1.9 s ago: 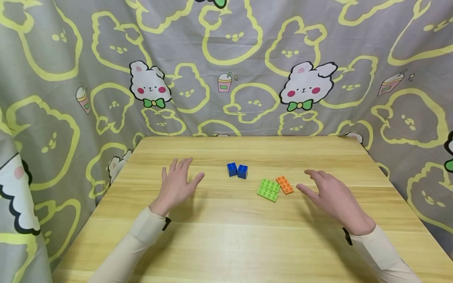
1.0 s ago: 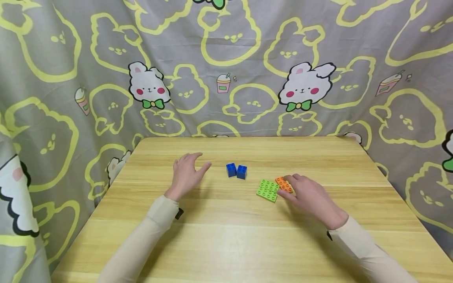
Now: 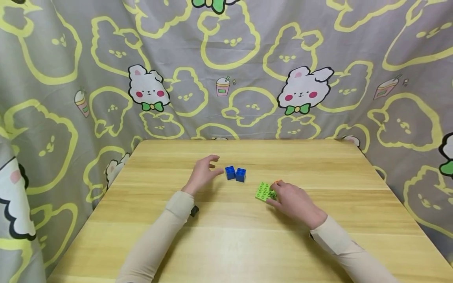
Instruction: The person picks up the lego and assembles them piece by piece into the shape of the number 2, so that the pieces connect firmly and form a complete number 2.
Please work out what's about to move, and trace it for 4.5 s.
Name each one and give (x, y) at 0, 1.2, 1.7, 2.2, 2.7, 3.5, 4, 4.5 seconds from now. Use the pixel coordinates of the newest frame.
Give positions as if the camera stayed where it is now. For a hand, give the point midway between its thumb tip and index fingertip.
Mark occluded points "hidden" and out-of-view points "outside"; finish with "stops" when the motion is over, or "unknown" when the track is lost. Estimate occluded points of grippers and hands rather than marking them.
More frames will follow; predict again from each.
left hand: (222, 163) (229, 173) (230, 171) (230, 171) (228, 173) (226, 173) (228, 174) (231, 175)

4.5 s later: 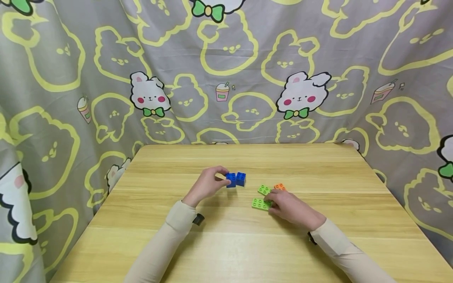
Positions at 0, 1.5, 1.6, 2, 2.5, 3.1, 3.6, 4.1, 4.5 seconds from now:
blue square lego brick: (231, 180) (242, 188) (242, 188) (244, 191) (247, 194) (249, 196) (251, 199) (252, 202) (252, 204)
left hand: (231, 179) (241, 187) (242, 187) (244, 190) (247, 193) (249, 197) (251, 200) (252, 203) (252, 204)

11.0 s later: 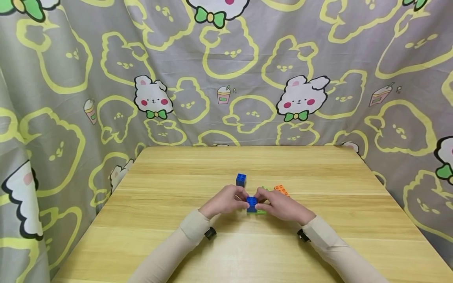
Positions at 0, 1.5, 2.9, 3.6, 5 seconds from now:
right hand: (256, 207) (255, 207) (281, 186) (283, 194) (277, 189)

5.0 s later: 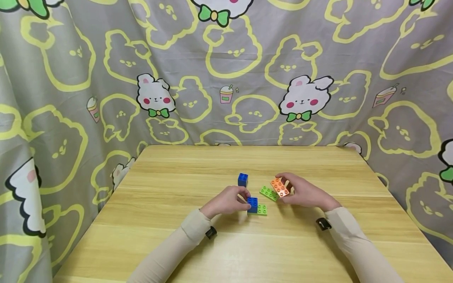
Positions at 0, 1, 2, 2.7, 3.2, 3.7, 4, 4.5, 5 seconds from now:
orange lego plate: (280, 187) (265, 196) (260, 192) (258, 197) stops
left hand: (251, 206) (259, 192) (254, 192) (252, 200) stops
right hand: (279, 190) (263, 197) (265, 196) (265, 201) stops

